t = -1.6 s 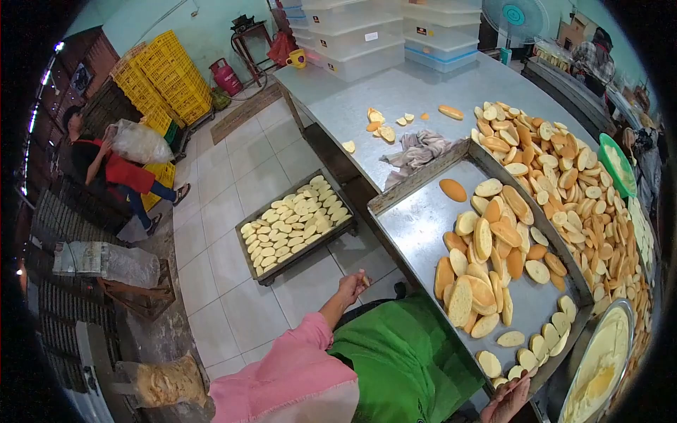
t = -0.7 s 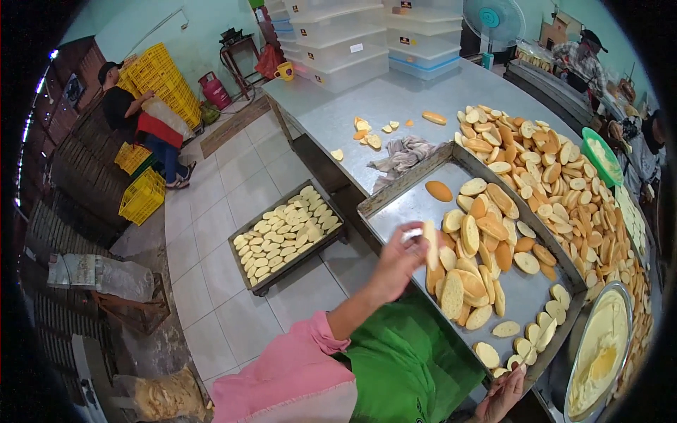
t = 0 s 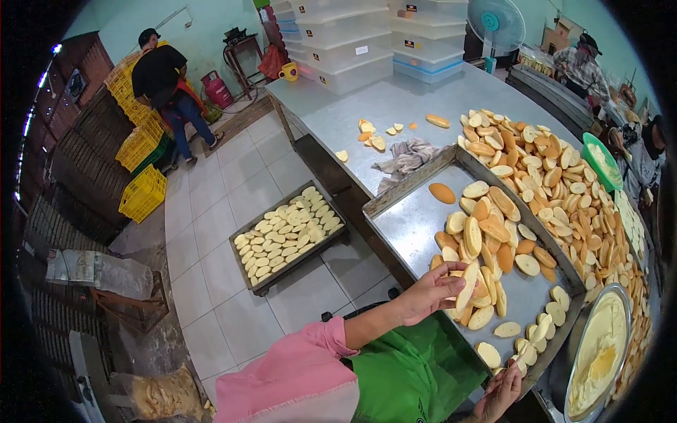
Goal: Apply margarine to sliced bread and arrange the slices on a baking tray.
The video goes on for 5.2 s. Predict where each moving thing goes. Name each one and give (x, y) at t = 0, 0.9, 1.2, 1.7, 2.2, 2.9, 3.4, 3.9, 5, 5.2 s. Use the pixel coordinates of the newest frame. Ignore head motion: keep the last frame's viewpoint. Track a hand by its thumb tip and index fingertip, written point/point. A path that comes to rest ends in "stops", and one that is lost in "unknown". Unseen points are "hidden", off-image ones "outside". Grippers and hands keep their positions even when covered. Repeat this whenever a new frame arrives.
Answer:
pink spatula: (512, 365) (522, 338) (513, 328) (513, 340) (513, 334) (556, 372) (554, 383) (556, 390) (550, 383) (548, 398)
oval bread slice: (467, 286) (489, 300) (510, 316) (520, 301) (509, 332) (521, 327) (506, 336) (520, 332) (560, 270) (571, 279)
left hand: (462, 280)/(466, 269) (482, 288)/(489, 275) (508, 302)/(517, 295) (514, 300)/(522, 273) (508, 326)/(517, 307) (521, 331)/(527, 313) (502, 337)/(519, 324) (515, 329)/(529, 323) (550, 266)/(553, 259) (562, 276)/(565, 269)
right hand: (516, 369)/(512, 366) (509, 364)/(512, 356) (507, 357)/(514, 350) (510, 370)/(520, 363) (514, 359)/(525, 354) (533, 390)/(540, 387) (532, 400)/(539, 397) (533, 406)/(537, 402) (529, 399)/(536, 396) (527, 412)/(533, 410)

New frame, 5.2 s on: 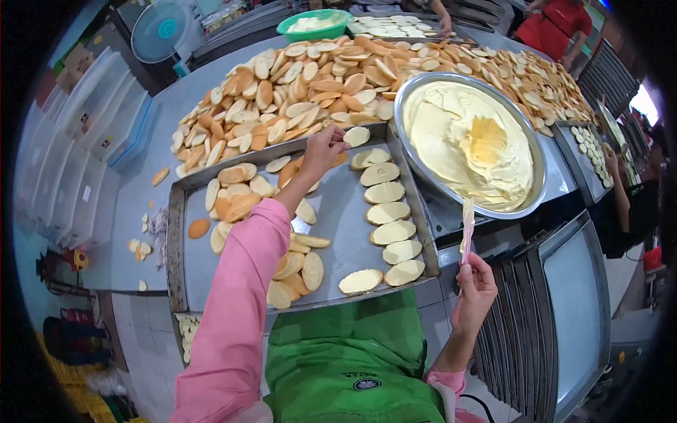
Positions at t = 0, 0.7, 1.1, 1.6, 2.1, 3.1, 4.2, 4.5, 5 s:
pink spatula: (467, 233) (461, 232) (455, 231) (446, 223) (376, 242) (367, 295) (431, 240) (473, 226) (501, 139)
oval bread slice: (357, 136) (370, 143) stops
oval bread slice: (338, 160) hidden hidden (326, 165) (332, 251) (343, 355) (351, 259) (367, 259) (367, 259)
oval bread slice: (312, 271) (312, 271) (312, 271) (312, 271) (312, 271) (312, 271) (312, 271) (312, 271) (280, 267)
left hand: (347, 145)/(342, 137) (349, 146)/(342, 142) (348, 152)/(342, 154) (325, 175)/(325, 160) (317, 241)/(323, 215) (330, 325)/(335, 279) (346, 266)/(342, 247) (326, 253)/(323, 235) (287, 269)/(296, 257)
right hand: (463, 267)/(469, 256) (459, 264)/(464, 254) (455, 264)/(460, 254) (455, 257)/(450, 249) (399, 272)/(396, 259) (403, 311)/(406, 302) (435, 273)/(443, 259) (474, 256)/(480, 244) (532, 156)/(532, 157)

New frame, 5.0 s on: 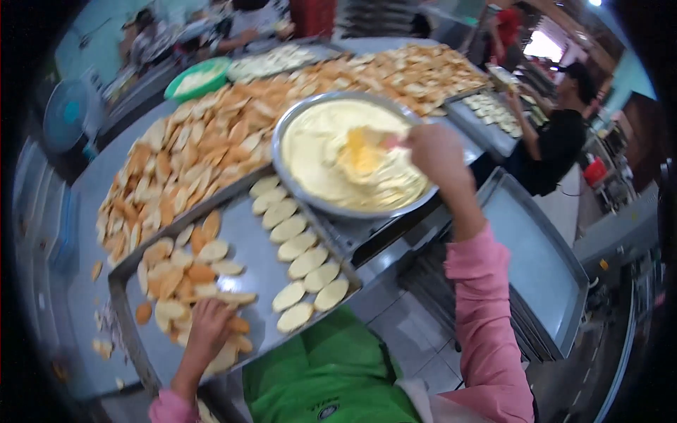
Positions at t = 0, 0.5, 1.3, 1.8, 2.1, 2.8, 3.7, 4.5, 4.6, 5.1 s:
pink spatula: (379, 141) (370, 149) (322, 239) (359, 185) (509, 97) (224, 276) (278, 309) (279, 299) (280, 301) (261, 321)
oval bread slice: (221, 330) (190, 333) (202, 331) (199, 327) (195, 327) (206, 350) (234, 330) (208, 331) (206, 333) (237, 346)
left hand: (228, 328)/(231, 314) (175, 334)/(177, 316) (178, 337)/(191, 313) (174, 332)/(191, 311) (173, 333)/(190, 311) (186, 356)/(207, 337) (213, 335)/(232, 315) (208, 341)/(208, 304) (207, 342)/(203, 304) (230, 351)/(229, 315)
right hand: (414, 145)/(415, 146) (388, 142)/(392, 145) (366, 238)/(358, 238) (391, 203)/(379, 202) (509, 114)/(501, 110) (256, 298)/(249, 305) (309, 323)/(302, 325) (312, 312)/(304, 304) (312, 310)/(305, 301) (288, 316)/(281, 308)

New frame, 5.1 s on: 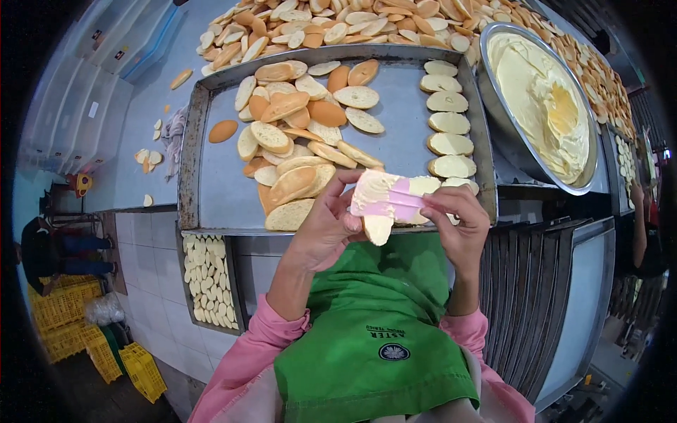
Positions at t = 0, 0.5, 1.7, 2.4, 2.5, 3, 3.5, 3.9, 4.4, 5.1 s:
pink spatula: (394, 198) (450, 190) hidden (514, 184) (520, 174) (560, 171) (529, 171) (418, 171) (396, 205) (416, 211)
oval bread slice: (376, 215) (395, 223) (411, 163) (417, 167) stops
oval bread slice: (304, 133) (304, 133) (304, 133) (304, 133) (304, 133) (304, 133) (318, 154) (331, 174) (375, 186) (399, 213)
left hand: (356, 217)/(363, 172) (372, 240)/(378, 173) (388, 167)/(387, 152) (198, 115)/(196, 116) (178, 126)/(176, 125) (176, 130)/(170, 121) (300, 134)/(306, 121) (320, 169)/(323, 148) (367, 201)/(367, 167) (388, 219)/(387, 172)
right hand: (425, 210)/(429, 197) (458, 224)/(452, 218) unknown

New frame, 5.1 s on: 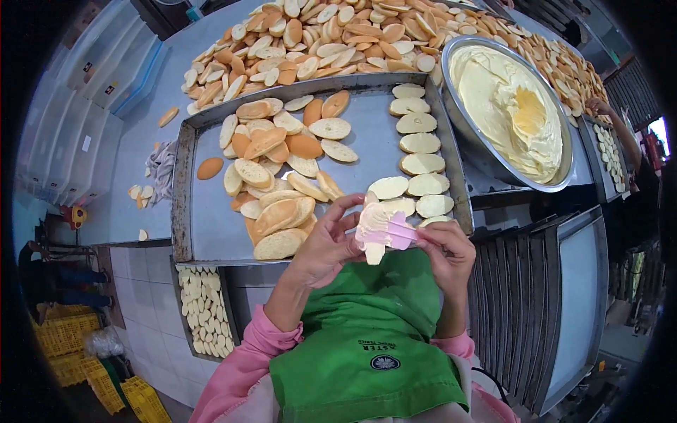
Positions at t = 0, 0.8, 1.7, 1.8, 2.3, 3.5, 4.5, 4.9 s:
pink spatula: (391, 229) (453, 181) (484, 194) (519, 183) (535, 115) (385, 205) (441, 173) (474, 178)
oval bread slice: (373, 233) (368, 158) (388, 173) stops
oval bread slice: (338, 150) hidden hidden (352, 156) (326, 150) (326, 203) (381, 231) (381, 231)
left hand: (361, 239)/(359, 196) (371, 167)/(360, 141) (357, 157)/(367, 143) (346, 155)/(356, 139) (329, 147)/(331, 143) (320, 212)/(312, 171) (344, 212)/(347, 173) (354, 213)/(355, 199)
right hand: (419, 242)/(422, 230) (464, 218)/(471, 206) (494, 226)/(500, 216) (526, 216)/(530, 207) (553, 118)/(556, 119) (418, 222)/(417, 208) (445, 209)/(451, 196) (473, 214)/(477, 204)

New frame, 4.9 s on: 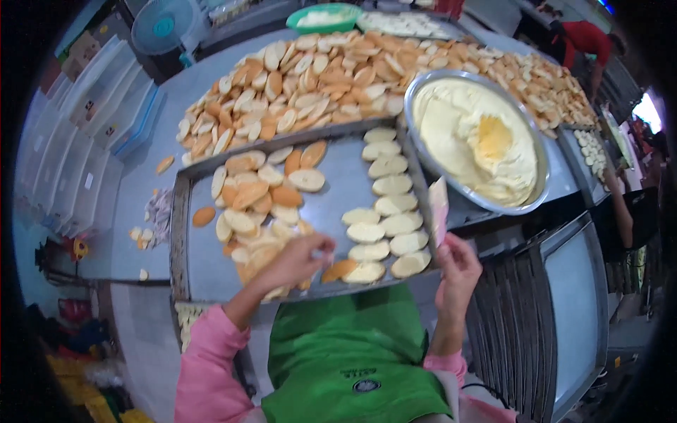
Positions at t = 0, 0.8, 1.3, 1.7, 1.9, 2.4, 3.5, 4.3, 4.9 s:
pink spatula: (439, 214) (432, 215) (435, 215) (438, 215) (438, 215) (449, 216) (449, 218) (465, 206) (482, 200)
oval bread slice: (338, 271) (344, 268) (340, 262) (330, 234) (338, 182) (349, 196) (354, 202) (360, 201) (360, 201)
left hand: (329, 257)/(330, 244) (339, 282)/(344, 257) (341, 264)/(345, 253) (330, 234)/(336, 221) (334, 189)/(330, 171) (339, 204)/(333, 189) (336, 212)/(339, 199) (178, 194)/(174, 185) (174, 223)/(164, 216)
right hand: (441, 247)/(445, 238) (437, 247)/(443, 237) (439, 246)/(445, 237) (441, 246)/(447, 237) (443, 247)/(448, 237) (451, 248)/(457, 239) (450, 250)/(456, 241) (461, 246)/(465, 236) (478, 241)/(483, 229)

